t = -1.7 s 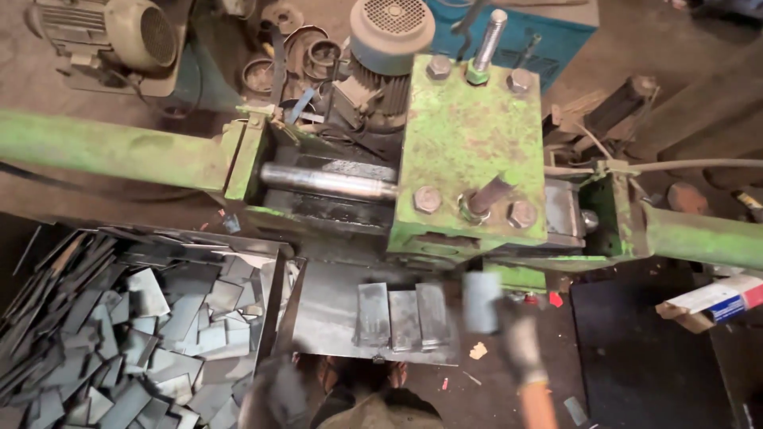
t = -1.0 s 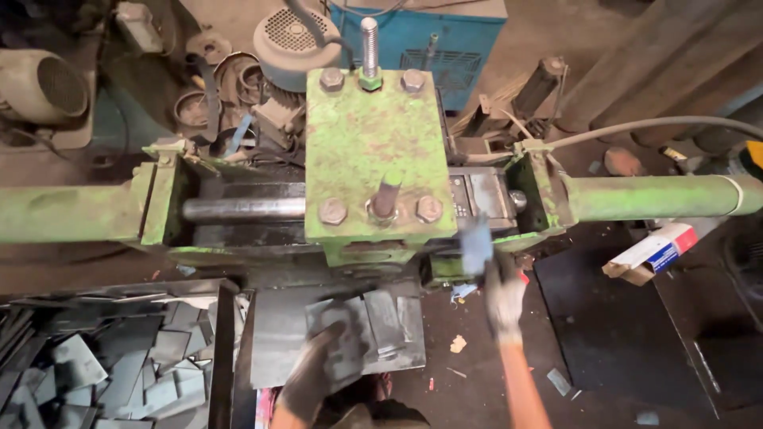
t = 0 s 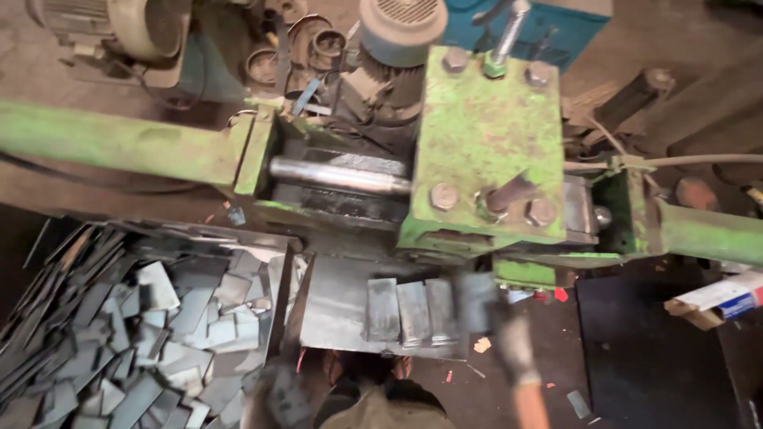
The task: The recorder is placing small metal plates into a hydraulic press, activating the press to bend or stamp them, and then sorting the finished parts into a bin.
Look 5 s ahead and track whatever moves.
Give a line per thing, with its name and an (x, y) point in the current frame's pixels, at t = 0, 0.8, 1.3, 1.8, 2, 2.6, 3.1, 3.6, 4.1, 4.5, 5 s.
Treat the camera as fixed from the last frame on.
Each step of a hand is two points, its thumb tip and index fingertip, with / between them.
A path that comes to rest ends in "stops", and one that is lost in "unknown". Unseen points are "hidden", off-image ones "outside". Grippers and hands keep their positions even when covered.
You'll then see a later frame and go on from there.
small grey metal plate: (475, 302) (506, 276) (485, 198) (460, 194) stops
small grey metal plate: hidden hidden hidden hidden hidden hidden hidden hidden (342, 363) (287, 302) (313, 289)
right hand: (495, 301)/(491, 287) (536, 296)/(535, 281) (498, 216)/(507, 204) (522, 302)/(519, 296) (532, 305)/(527, 291) (402, 306)/(411, 291) (370, 297)/(380, 298) (427, 289)/(427, 283) (425, 316)/(423, 306) (339, 312)/(341, 299) (351, 307)/(362, 307)

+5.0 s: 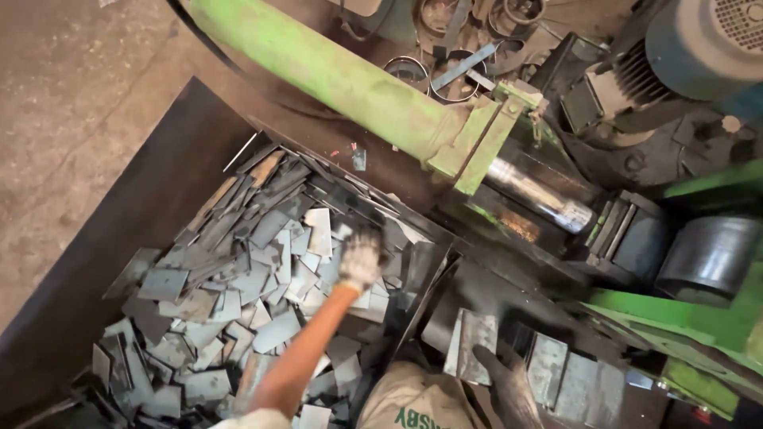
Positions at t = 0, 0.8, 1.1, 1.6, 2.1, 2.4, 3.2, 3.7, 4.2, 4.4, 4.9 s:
small grey metal plate: (602, 237) (602, 237) (602, 237) (602, 237) (602, 237) (590, 220) (582, 396) hidden hidden hidden hidden
small grey metal plate: (587, 227) (587, 227) (587, 227) (568, 278) (541, 376) (539, 376) stops
small grey metal plate: outside outside outside outside outside outside outside (614, 239) (599, 385) (605, 396) (583, 391)
small grey metal plate: (477, 346) (491, 350) (460, 307) (436, 345) (551, 228) (569, 206) stops
small grey metal plate: hidden hidden hidden hidden hidden (525, 242) (642, 213) stops
small grey metal plate: hidden hidden hidden hidden hidden hidden (560, 228) (419, 337) (581, 258) (599, 223) (612, 240)
left hand: (381, 254)/(376, 238) (388, 254)/(389, 232) (432, 264)/(472, 278) (425, 308)/(442, 318) (539, 200)/(547, 207) (514, 224)/(510, 214) (570, 199)/(550, 189) (424, 311)/(430, 313) (587, 239)/(581, 225) (611, 218)/(607, 203) (498, 328)/(500, 315)
right hand: (479, 349)/(481, 346) (489, 352)/(491, 345) (539, 279)/(545, 263) (592, 294)/(598, 267) (541, 367)/(566, 355) (550, 234)/(577, 220) (563, 388)/(578, 373) (585, 255)/(593, 237) (602, 406)/(619, 392) (598, 408)/(626, 403) (640, 426)/(637, 412)

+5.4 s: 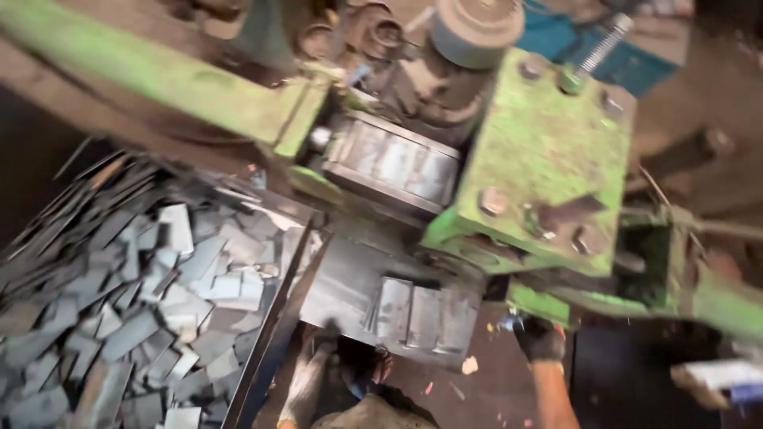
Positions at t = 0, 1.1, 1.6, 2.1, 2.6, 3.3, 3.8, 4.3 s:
small grey metal plate: (434, 175) hidden hidden hidden hidden hidden hidden (512, 290)
small grey metal plate: hidden hidden hidden (366, 364) (387, 339) (425, 338) (379, 357) hidden
small grey metal plate: hidden hidden hidden (210, 260) (280, 316) (392, 336) hidden hidden
left hand: (328, 343)/(333, 336) (286, 231)/(287, 228) (293, 235)/(288, 232) (198, 251)/(208, 243) (261, 311)/(290, 287) (382, 329)/(396, 310) (356, 329)/(392, 332) unknown

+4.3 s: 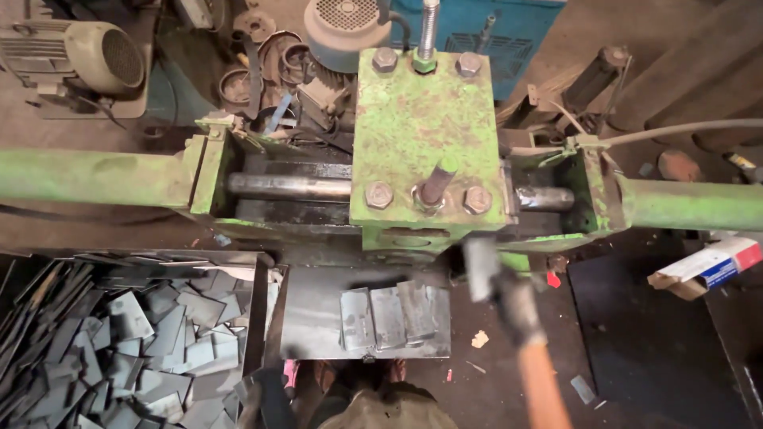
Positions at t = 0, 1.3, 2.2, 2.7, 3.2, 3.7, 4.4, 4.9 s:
small grey metal plate: hidden hidden hidden hidden (498, 247) (397, 306) (518, 234) (473, 185)
small grey metal plate: (480, 267) (525, 194) (533, 187) stops
small grey metal plate: hidden hidden (452, 302) (498, 186) hidden hidden (508, 184) (508, 184)
small grey metal plate: hidden hidden (401, 307) (323, 349) (265, 381) (321, 351) hidden hidden
right hand: (493, 277)/(494, 280) (512, 194)/(513, 183) (450, 323)/(448, 306) (484, 189)/(502, 181) (508, 233)/(509, 225) (386, 322)/(388, 306) (520, 252)/(523, 235) (486, 194)/(486, 183)

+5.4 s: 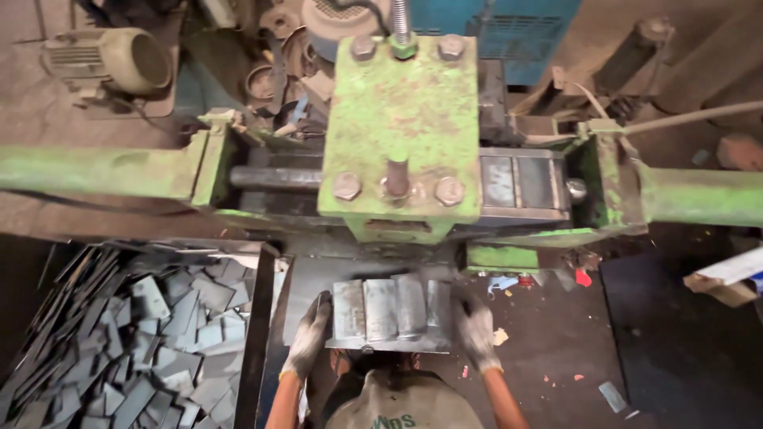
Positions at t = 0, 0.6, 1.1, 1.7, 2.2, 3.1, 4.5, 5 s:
small grey metal plate: hidden hidden hidden (295, 358) (337, 350) (305, 329) (280, 274) (223, 278)
left hand: (328, 306)/(325, 294) (297, 325)/(310, 327) (306, 343)/(316, 349) (284, 342)/(303, 343) (314, 350)/(317, 331) (207, 306)/(201, 292) (182, 270)/(232, 251) (200, 257)/(240, 247)
right hand: (456, 299)/(455, 289) (458, 321)/(456, 312) (473, 296)/(473, 288) (496, 288)/(499, 275) (319, 367)/(320, 344) (299, 336)/(311, 326) (270, 274)/(287, 264) (248, 266)/(222, 261)

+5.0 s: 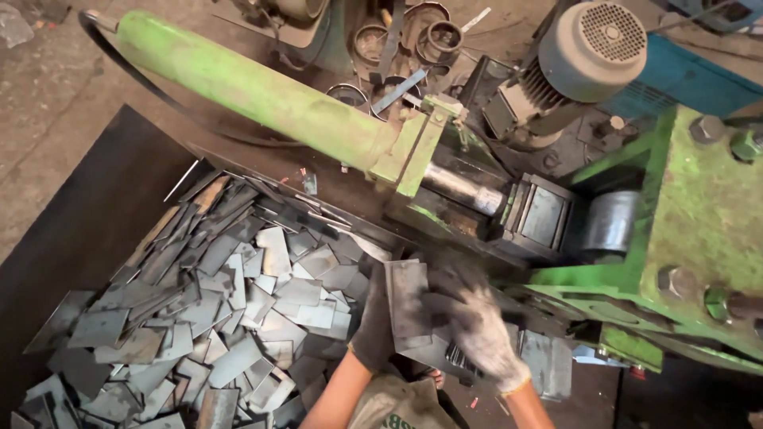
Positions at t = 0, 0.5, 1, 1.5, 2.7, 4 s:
small grey metal plate: (542, 217) (516, 202) (495, 342) hidden hidden (500, 357)
small grey metal plate: (664, 283) (664, 283) (664, 283) (664, 283) (513, 231) hidden
small grey metal plate: (408, 304) (390, 335) (410, 297) (446, 209) (424, 280) (499, 207)
left hand: (379, 266)/(426, 272) (371, 300)/(394, 304) (405, 273)/(416, 267) (456, 185)/(455, 178) (424, 253)/(423, 255) (502, 262)/(499, 236)
right hand: (454, 308)/(432, 295) (499, 201)/(521, 183) (510, 355)/(513, 334) (497, 270)/(506, 252) (499, 243)/(520, 229) (557, 404)/(564, 391)

